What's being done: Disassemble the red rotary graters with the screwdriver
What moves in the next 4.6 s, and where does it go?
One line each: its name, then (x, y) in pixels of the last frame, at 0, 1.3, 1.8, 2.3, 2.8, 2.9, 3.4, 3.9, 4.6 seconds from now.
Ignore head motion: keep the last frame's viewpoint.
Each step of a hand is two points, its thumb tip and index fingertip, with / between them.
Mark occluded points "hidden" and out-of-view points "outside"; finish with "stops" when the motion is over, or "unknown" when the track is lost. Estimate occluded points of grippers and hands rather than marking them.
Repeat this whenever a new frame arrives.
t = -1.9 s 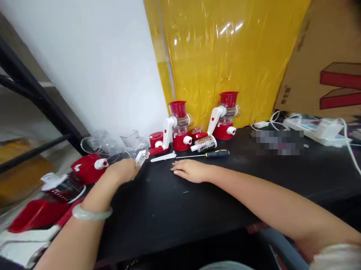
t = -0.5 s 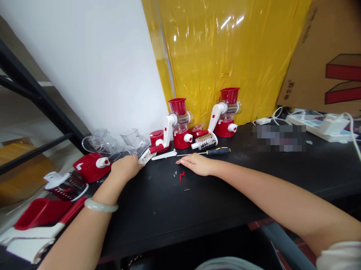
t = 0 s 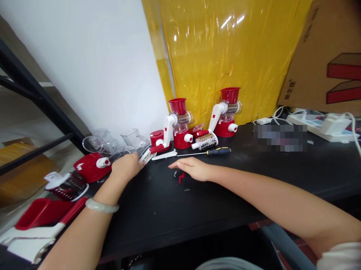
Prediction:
white crank arm with red grip, cover off: (144, 157) (117, 170) stops
white crank handle with red grip: (168, 130) (168, 130) (168, 130) (168, 130) (168, 130) (168, 130) (168, 130) (161, 134) (127, 126)
red food pusher: (178, 106) (178, 106) (178, 106) (178, 106) (178, 106) (178, 106) (173, 107) (171, 105) (151, 80)
clear plastic grater housing: (181, 121) (181, 121) (181, 121) (181, 121) (181, 121) (181, 121) (181, 121) (176, 120) (156, 106)
red grater base with white knob: (182, 140) (182, 140) (182, 140) (182, 140) (182, 140) (182, 140) (182, 140) (179, 138) (165, 133)
perforated steel grater drum: (183, 118) (183, 118) (183, 118) (183, 118) (183, 118) (183, 118) (183, 118) (179, 116) (157, 100)
left hand: (145, 162)/(137, 162) (158, 159)/(156, 152) (157, 159)/(156, 152) (156, 159)/(155, 152) (163, 147)/(159, 136) (166, 144)/(163, 133) (180, 121)/(169, 112) (176, 120)/(166, 113) (156, 105)/(142, 95)
right hand: (176, 164)/(169, 169) (174, 183)/(171, 186) (173, 183)/(170, 185) (173, 182)/(169, 184) (180, 114)/(176, 105) (181, 106)/(178, 99) (169, 100)/(169, 102) (170, 103)/(171, 105) (180, 206)/(167, 192)

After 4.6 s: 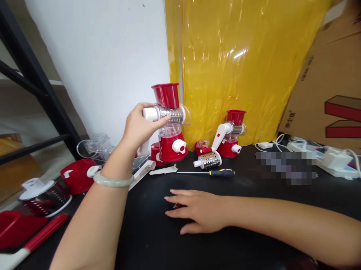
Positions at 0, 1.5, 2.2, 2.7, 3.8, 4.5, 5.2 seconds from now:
white crank handle with red grip: (145, 143) (156, 168) (156, 169) (155, 171) (157, 172) (156, 172) (156, 159)
red food pusher: (166, 95) (178, 133) (180, 114) (199, 115) hidden hidden (190, 156)
clear plastic grater housing: (170, 121) (180, 155) (179, 147) (175, 144) (175, 143) (176, 143) (173, 144)
red grater base with white knob: (173, 149) (178, 181) (178, 178) (177, 177) stops
perforated steel grater drum: (171, 115) (180, 151) (179, 149) (175, 147) stops
left hand: (169, 119)/(155, 108) (172, 156)/(163, 140) (173, 157)/(164, 141) (169, 155)/(161, 139) (169, 154)/(161, 138) (169, 154)/(160, 138) (159, 146)/(156, 147)
right hand: (182, 240)/(167, 218) (178, 129)/(170, 128) (185, 114)/(180, 107) (203, 110)/(201, 106) (186, 150)/(187, 151) (188, 146)/(186, 147) (177, 141)/(182, 131)

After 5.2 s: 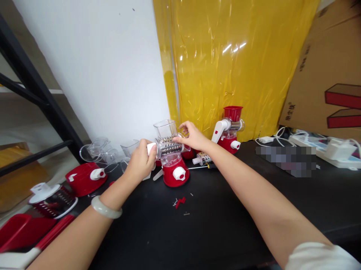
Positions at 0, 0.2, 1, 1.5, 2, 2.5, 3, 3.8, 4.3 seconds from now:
right hand: (173, 140)/(179, 130) (175, 140)/(180, 131) (177, 149)/(174, 128) (177, 149)/(175, 128) (177, 148)/(176, 128) (178, 147)/(177, 128) (178, 148)/(177, 128) stops

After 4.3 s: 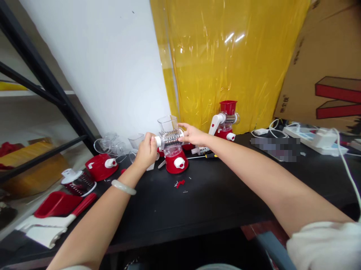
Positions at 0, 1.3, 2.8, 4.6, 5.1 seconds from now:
left hand: (154, 138)/(156, 140) (152, 137)/(154, 141) (152, 146)/(154, 143) (154, 141)/(155, 144) (147, 140)/(148, 142)
right hand: (178, 141)/(177, 125) (176, 142)/(179, 129) (176, 146)/(175, 149) (177, 147)/(177, 148) (181, 145)/(180, 145)

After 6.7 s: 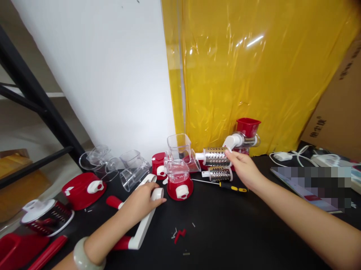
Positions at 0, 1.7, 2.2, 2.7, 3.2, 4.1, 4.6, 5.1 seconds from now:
perforated steel grater drum: (216, 157) (271, 164) (255, 160) (259, 166) stops
left hand: (165, 198)/(161, 190) (178, 175)/(171, 158) (178, 175)/(170, 156) (168, 186)/(160, 163) (160, 205)/(148, 197) (181, 191)/(175, 167) (170, 191)/(174, 170) (169, 194)/(177, 178)
right hand: (226, 151)/(218, 158) (262, 150)/(271, 156) (254, 148)/(255, 154) (278, 145)/(278, 138) (196, 176)/(203, 156) (165, 151)/(183, 129) (169, 151)/(182, 133) (164, 154)/(176, 135)

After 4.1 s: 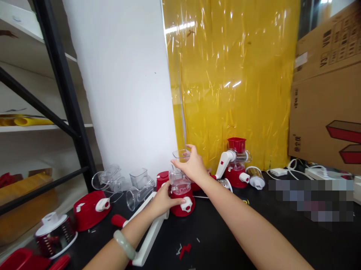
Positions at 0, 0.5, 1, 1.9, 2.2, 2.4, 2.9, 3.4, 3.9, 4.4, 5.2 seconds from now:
white crank handle with red grip: (151, 236) (151, 236) (151, 236) (151, 236) (151, 236) (151, 236) (151, 236) (146, 242) (146, 242) (150, 238) (156, 226)
clear plastic grater housing: (180, 173) (181, 174) (178, 174) (188, 165) (210, 191) (219, 208) (214, 205) (213, 203) stops
left hand: (185, 201)/(179, 181) (175, 200)/(179, 183) (174, 204)/(181, 191) (173, 206)/(182, 192) (172, 205)/(180, 187) (174, 200)/(178, 179) (173, 207)/(171, 187) (172, 214)/(164, 203) (163, 227)/(161, 218) (165, 234)/(168, 221) (179, 220)/(182, 192)
right hand: (171, 162)/(185, 146) (174, 162)/(185, 149) (171, 164)/(180, 151) (191, 150)/(190, 141) (202, 177)/(203, 163) (211, 189)/(212, 176) (210, 192)/(215, 179) (214, 191)/(215, 176) (212, 198)/(212, 174) (210, 200)/(209, 181) (210, 200)/(208, 180)

